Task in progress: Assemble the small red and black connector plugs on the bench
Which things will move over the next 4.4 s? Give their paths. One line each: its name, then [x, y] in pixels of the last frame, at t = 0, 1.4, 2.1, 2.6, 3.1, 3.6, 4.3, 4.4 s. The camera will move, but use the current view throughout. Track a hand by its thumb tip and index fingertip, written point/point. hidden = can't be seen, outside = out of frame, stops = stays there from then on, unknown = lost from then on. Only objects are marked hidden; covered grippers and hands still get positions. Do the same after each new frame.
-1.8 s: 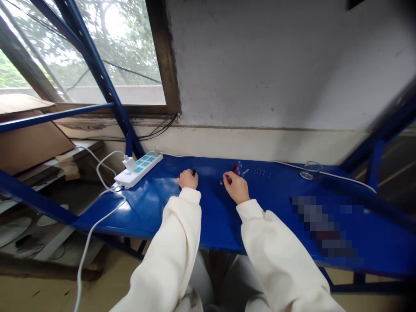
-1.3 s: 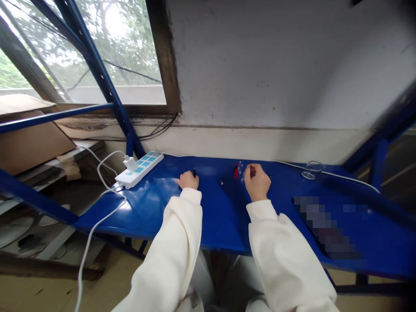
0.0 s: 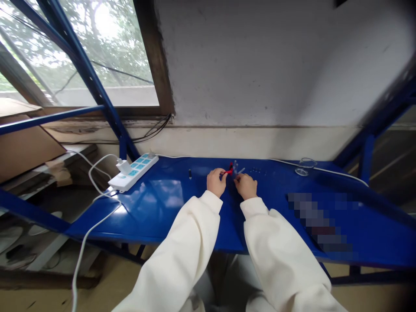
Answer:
small red connector plug: [227, 173] [231, 178] [199, 170] [195, 174] stops
left hand: [226, 174]/[226, 173] [231, 179]/[232, 176] [200, 167]/[199, 167] [194, 171]/[195, 170] [195, 172]/[195, 171] [195, 172]/[196, 171] [227, 180]/[232, 167] [229, 179]/[234, 168]
right hand: [236, 180]/[237, 180] [234, 180]/[233, 180] [224, 182]/[223, 182] [225, 182]/[224, 184] [242, 178]/[242, 174] [240, 179]/[239, 171] [240, 180]/[240, 178] [240, 180]/[240, 179]

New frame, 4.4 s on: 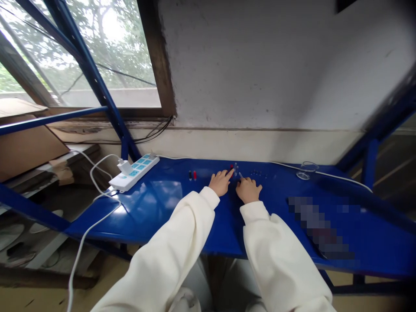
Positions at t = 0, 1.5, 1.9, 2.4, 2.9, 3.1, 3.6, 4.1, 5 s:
small red connector plug: [231, 173] [215, 176] [216, 176] [219, 176] [217, 176] [220, 174] [223, 178] [221, 177] [200, 176]
left hand: [229, 182]/[234, 170] [211, 176]/[210, 177] [213, 176]/[211, 178] [217, 176]/[214, 178] [214, 175]/[213, 172] [219, 178]/[218, 170] [221, 179]/[224, 174] [222, 178]/[223, 178] [198, 172]/[200, 173]
right hand: [240, 183]/[240, 182] [232, 175]/[230, 174] [233, 174]/[232, 174] [232, 173]/[232, 174] [221, 181]/[222, 179] [222, 181]/[222, 177] [224, 182]/[220, 178] [226, 180]/[220, 174] [224, 182]/[220, 177]

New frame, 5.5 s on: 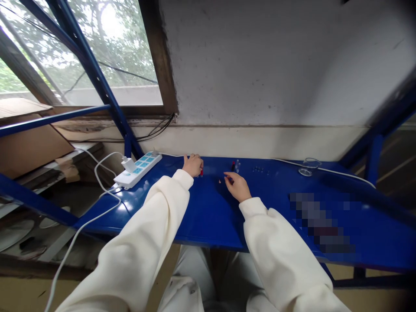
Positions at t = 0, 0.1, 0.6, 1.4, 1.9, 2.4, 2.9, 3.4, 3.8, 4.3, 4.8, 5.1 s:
small black connector plug: hidden hidden [233, 168] [232, 170] [223, 177] [215, 176] [214, 175] [221, 169] [228, 171] [228, 178] [225, 167] [211, 167]
left hand: [200, 169]/[202, 169] [200, 169]/[202, 169] [220, 172]/[225, 165] [231, 171]/[233, 169] [227, 177]/[226, 175] [220, 173]/[218, 172] [218, 173]/[217, 172] [222, 173]/[219, 167] [225, 173]/[223, 170] [230, 179]/[230, 176] [227, 167]/[226, 166] [211, 164]/[211, 164]
right hand: [227, 178]/[224, 173] [231, 176]/[229, 173] [236, 180]/[238, 174] [233, 178]/[235, 172] [232, 178]/[235, 171] [238, 172]/[234, 170] [240, 170]/[237, 169] [237, 170]/[235, 169] [236, 172]/[235, 168] [235, 179]/[233, 168] stops

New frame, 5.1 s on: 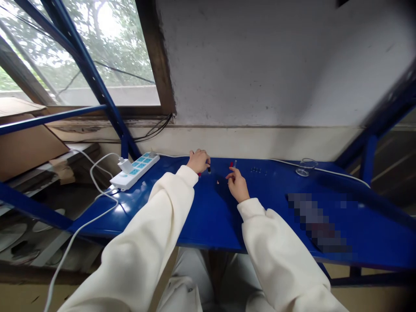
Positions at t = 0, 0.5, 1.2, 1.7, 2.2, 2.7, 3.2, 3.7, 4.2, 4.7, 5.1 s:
small red connector plug: [231, 165] [231, 165] [231, 165] [231, 165] [230, 164] [227, 168] [222, 172] [221, 172] [220, 172] [225, 171] [226, 174]
clear plastic sleeve: [235, 162] [235, 162] [235, 162] [235, 162] [235, 162] [235, 162] [235, 162] [231, 166] [229, 170] [232, 171] hidden
left hand: [209, 165]/[209, 165] [203, 168]/[204, 169] [204, 169]/[206, 166] [226, 176]/[231, 162] [229, 168]/[231, 166] [225, 170]/[225, 169] [220, 174]/[217, 174] [219, 173]/[217, 173] [217, 173]/[215, 173] [222, 174]/[221, 169] [224, 174]/[222, 173]
right hand: [232, 179]/[229, 168] [231, 178]/[229, 168] [235, 177]/[233, 168] [238, 180]/[240, 169] [238, 181]/[237, 171] [231, 176]/[232, 169] [229, 173]/[231, 168] [238, 166]/[237, 166] [236, 168]/[235, 170] [233, 168]/[232, 171] [233, 170]/[229, 170]

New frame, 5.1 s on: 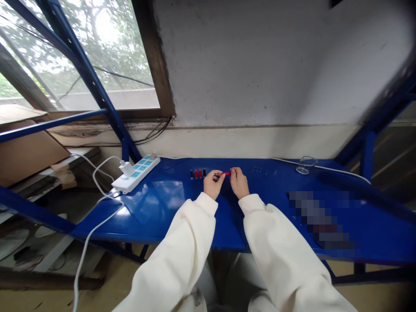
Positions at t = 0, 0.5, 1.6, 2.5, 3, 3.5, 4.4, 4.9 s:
small red connector plug: [227, 174] [225, 162] [209, 173] stops
left hand: [225, 174]/[223, 173] [225, 160]/[225, 160] [208, 170]/[209, 170] [219, 176]/[218, 184] [221, 177]/[220, 184] [221, 177]/[220, 184] [212, 176]/[209, 167] [210, 174]/[213, 171]

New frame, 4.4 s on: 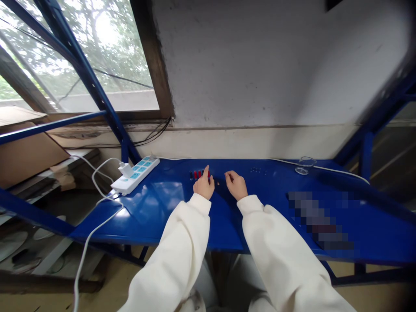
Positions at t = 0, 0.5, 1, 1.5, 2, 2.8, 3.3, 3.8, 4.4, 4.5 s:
small red connector plug: [210, 174] [210, 175] [222, 175] [221, 176] [216, 175] [218, 177] [217, 178] [227, 168] [232, 165] [232, 165]
left hand: [212, 177]/[209, 168] [210, 175]/[213, 172] [220, 174]/[219, 174] [216, 172]/[217, 175] [213, 170]/[214, 178] [216, 172]/[216, 176] [216, 173]/[219, 177] [220, 180]/[222, 181] [226, 185]/[228, 187] [226, 185]/[228, 187]
right hand: [228, 175]/[224, 175] [227, 174]/[224, 175] [230, 171]/[228, 180] [228, 172]/[229, 181] [228, 172]/[228, 180] [223, 175]/[221, 175] [217, 182]/[217, 182] [225, 171]/[226, 172] [232, 168]/[233, 168] [232, 168]/[233, 168]

